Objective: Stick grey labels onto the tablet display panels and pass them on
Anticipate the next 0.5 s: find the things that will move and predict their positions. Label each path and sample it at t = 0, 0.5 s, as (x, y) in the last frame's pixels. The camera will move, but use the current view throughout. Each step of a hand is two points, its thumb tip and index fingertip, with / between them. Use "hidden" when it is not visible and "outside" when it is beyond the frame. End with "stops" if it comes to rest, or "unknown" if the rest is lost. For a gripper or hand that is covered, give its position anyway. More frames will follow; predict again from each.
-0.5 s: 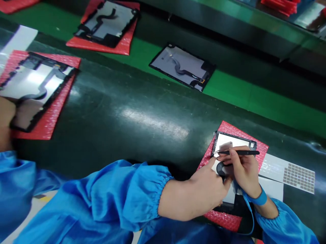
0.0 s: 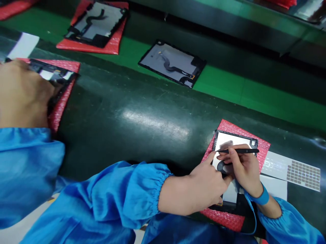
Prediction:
black tweezers: (238, 151) (277, 160)
left hand: (221, 201)/(229, 175) (206, 164)/(199, 164)
right hand: (229, 148)/(227, 149) (272, 154)/(266, 155)

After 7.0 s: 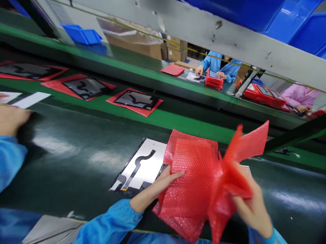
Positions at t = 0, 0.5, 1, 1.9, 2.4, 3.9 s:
stack of red bubble-wrap bags: (190, 182) (193, 183) (194, 183) (192, 187) (190, 184) (189, 190)
red bubble-wrap bag: hidden hidden hidden (220, 215) hidden (232, 151)
left hand: (184, 169)/(183, 164) (178, 166)/(184, 163) (184, 173)/(185, 164) (186, 176)/(185, 168) (184, 175)/(183, 166) (183, 172)/(184, 162)
right hand: (227, 188)/(227, 166) (190, 179)/(189, 169) (190, 173)/(189, 167) (224, 193)/(225, 189) unknown

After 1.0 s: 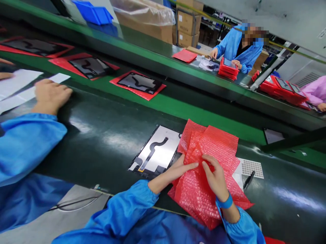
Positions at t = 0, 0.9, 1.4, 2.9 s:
stack of red bubble-wrap bags: (206, 173) (204, 176) (201, 173) (201, 178)
red bubble-wrap bag: hidden (228, 204) hidden (248, 146)
right hand: (203, 163)/(201, 157) (234, 185)/(234, 182) unknown

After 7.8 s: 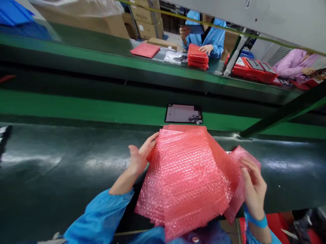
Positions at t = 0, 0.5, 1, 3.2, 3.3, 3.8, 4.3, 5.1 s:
stack of red bubble-wrap bags: (187, 176) (184, 177) (181, 177) (193, 180) (191, 180) (187, 179) (182, 177) (194, 173)
red bubble-wrap bag: (240, 180) (253, 176) (273, 171) hidden hidden hidden hidden hidden
red bubble-wrap bag: hidden hidden hidden (229, 157) (229, 157) (234, 180) (222, 175) (196, 166)
left hand: (134, 144)/(161, 135) (171, 146)/(164, 132) (155, 147)/(150, 139) (147, 157)/(169, 146) (151, 159)/(168, 147) unknown

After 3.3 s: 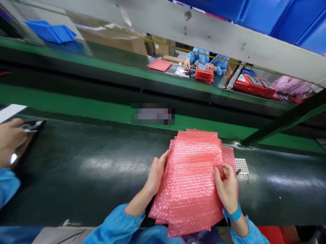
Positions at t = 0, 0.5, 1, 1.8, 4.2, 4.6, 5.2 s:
black tweezers: (238, 171) (238, 171) (238, 171) (238, 171) (238, 171) (241, 169) (246, 165)
tablet display panel with flex cable: (154, 115) (154, 115) (154, 115) (154, 115) (167, 138) (192, 170) (191, 167)
stack of red bubble-wrap bags: (193, 182) (188, 180) (184, 179) (196, 177) (194, 181) stops
red bubble-wrap bag: (229, 161) (234, 184) (222, 177) (197, 169) hidden hidden hidden
right hand: (215, 168)/(218, 164) (239, 165)/(241, 160) (255, 157)/(255, 152) (219, 157)/(217, 151) (208, 169)/(207, 160) (237, 170)/(238, 177) (243, 167)/(243, 170)

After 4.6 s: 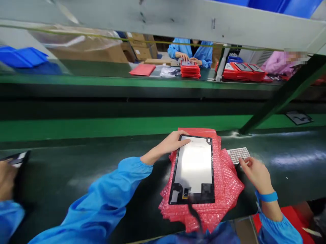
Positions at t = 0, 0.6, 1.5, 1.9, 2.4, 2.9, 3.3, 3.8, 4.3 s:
black tweezers: (242, 157) (247, 152) (238, 146) (238, 146) (238, 146) (239, 144) (221, 144) stops
left hand: (192, 142)/(189, 137) (205, 154)/(205, 147) (230, 186)/(226, 168) (232, 185)/(226, 167) (236, 177)/(226, 166) (220, 193)/(216, 186) (217, 183)/(213, 167) stops
right hand: (239, 159)/(242, 165) (245, 154)/(245, 157) (232, 148)/(233, 150) (232, 148)/(233, 150) (232, 147)/(234, 150) (236, 142)/(238, 147) (217, 144)/(218, 149) (215, 145)/(217, 151) (215, 146)/(217, 151)

